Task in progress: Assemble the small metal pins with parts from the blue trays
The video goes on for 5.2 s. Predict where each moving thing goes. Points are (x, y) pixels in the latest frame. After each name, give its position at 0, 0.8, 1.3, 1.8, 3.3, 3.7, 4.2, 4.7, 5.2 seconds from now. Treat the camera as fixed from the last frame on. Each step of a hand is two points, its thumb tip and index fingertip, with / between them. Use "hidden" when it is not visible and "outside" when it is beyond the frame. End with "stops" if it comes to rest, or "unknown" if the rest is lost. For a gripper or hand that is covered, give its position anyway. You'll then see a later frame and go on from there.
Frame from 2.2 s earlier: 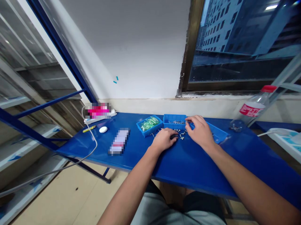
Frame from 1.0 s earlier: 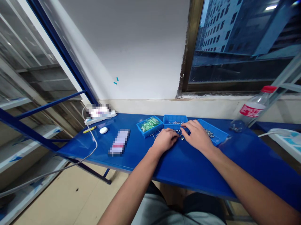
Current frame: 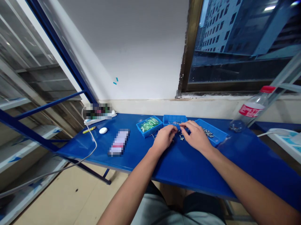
small metal pin: (177, 130) (175, 131) (177, 129) (178, 128) (176, 129) (171, 127) (172, 128) stops
left hand: (176, 132)/(178, 132) (177, 135)/(176, 118) (174, 130)/(173, 117) (177, 129)/(177, 122) (177, 129)/(169, 123) (171, 126)/(171, 123) (172, 127)/(172, 124) (173, 128)/(173, 126) (173, 129)/(174, 126)
right hand: (183, 128)/(179, 127) (178, 132)/(174, 128) (180, 130)/(178, 125) (182, 130)/(178, 125) (177, 131)/(177, 132) (179, 127)/(180, 131) (181, 133)/(178, 134) (179, 134)/(177, 135) (179, 132)/(175, 131)

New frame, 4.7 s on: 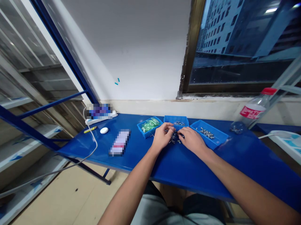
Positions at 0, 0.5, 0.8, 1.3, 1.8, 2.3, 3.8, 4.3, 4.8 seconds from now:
left hand: (174, 129)/(174, 126) (173, 129)/(174, 127) (174, 131)/(178, 131) (176, 134)/(178, 128) (175, 132)/(177, 130) (176, 131)/(178, 129) (175, 133)/(177, 132) (176, 131)/(176, 131) (176, 133)/(177, 132)
right hand: (180, 135)/(178, 136) (180, 133)/(176, 132) (177, 132)/(176, 129) stops

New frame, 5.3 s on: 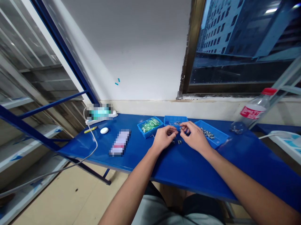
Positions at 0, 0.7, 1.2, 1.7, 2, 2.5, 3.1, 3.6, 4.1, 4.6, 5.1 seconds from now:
small metal pin: hidden hidden (179, 130) (180, 130) (179, 130) (177, 131) (177, 131) (177, 132) (178, 131) (177, 131) (189, 124)
left hand: (177, 133)/(178, 130) (181, 143)/(182, 142) (179, 133)/(178, 130) (180, 132)/(178, 128) (180, 131)/(179, 132) (174, 135)/(177, 131) (179, 132)/(179, 133) (174, 135)/(176, 131) (177, 132)/(178, 133) (175, 134)/(176, 130) (177, 138)/(178, 134)
right hand: (182, 131)/(180, 127) (187, 128)/(186, 127) (183, 131)/(179, 130) (180, 133)/(176, 131) (180, 133)/(178, 132) (178, 134)/(178, 132) (180, 133)/(178, 133) (178, 134)/(177, 132) (180, 134)/(177, 133) (178, 133)/(178, 130) (191, 126)/(187, 123)

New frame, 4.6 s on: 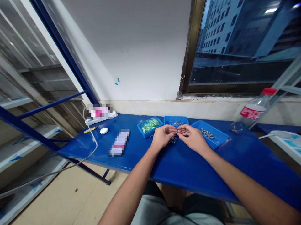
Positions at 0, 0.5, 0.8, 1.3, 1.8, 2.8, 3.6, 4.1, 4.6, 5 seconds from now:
small metal pin: (177, 131) (189, 124) (191, 123) hidden hidden hidden hidden hidden hidden hidden
left hand: (175, 134)/(176, 130) (177, 138)/(178, 134) (176, 138)/(178, 136) (176, 137)/(178, 138) (176, 135)/(178, 135) (175, 133)/(177, 130) (176, 133)/(178, 132) (176, 132)/(177, 132) (175, 136)/(177, 132) (176, 133)/(176, 127)
right hand: (178, 133)/(178, 131) (191, 126)/(187, 123) (194, 125)/(191, 122) (193, 126)/(192, 124) (184, 136)/(177, 134) (178, 131)/(178, 131) (178, 132)/(177, 131) (180, 134)/(178, 132) stops

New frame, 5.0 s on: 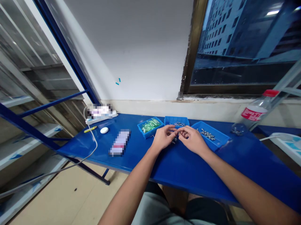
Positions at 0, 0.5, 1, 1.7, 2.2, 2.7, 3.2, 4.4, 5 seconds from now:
small metal pin: (178, 131) (176, 132) (178, 130) (178, 132) (196, 126) hidden hidden hidden hidden
left hand: (177, 134)/(177, 127) (176, 136)/(178, 134) (178, 132)/(177, 136) (175, 134)/(178, 132) (178, 141)/(180, 137) (178, 140)/(179, 138) (177, 137)/(178, 137) stops
right hand: (180, 135)/(177, 133) (178, 133)/(177, 132) (180, 134)/(177, 133) (179, 135)/(178, 132) (197, 125)/(197, 126) (183, 138)/(180, 138) (183, 136)/(181, 136) (183, 137)/(181, 138) (187, 136)/(185, 137)

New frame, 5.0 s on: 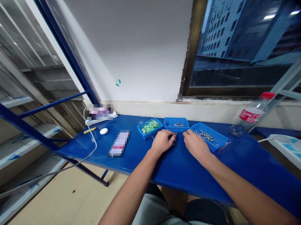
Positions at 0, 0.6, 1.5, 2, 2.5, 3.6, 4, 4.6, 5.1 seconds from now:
small metal pin: (175, 135) (175, 134) (176, 131) (176, 132) (176, 133) (176, 132) (176, 133) (196, 127) hidden
left hand: (175, 136)/(176, 138) (173, 136)/(177, 134) (175, 135)/(176, 128) (176, 134)/(177, 132) (173, 135)/(177, 132) (178, 133)/(177, 135) (174, 136)/(176, 133) (175, 132)/(176, 132) (172, 127)/(173, 128)
right hand: (186, 137)/(184, 139) (179, 137)/(177, 137) (178, 134)/(178, 131) (178, 134)/(176, 132) (177, 136)/(177, 133) (178, 135)/(176, 134) (177, 135)/(177, 133) (198, 128)/(195, 126) (169, 147)/(163, 142)

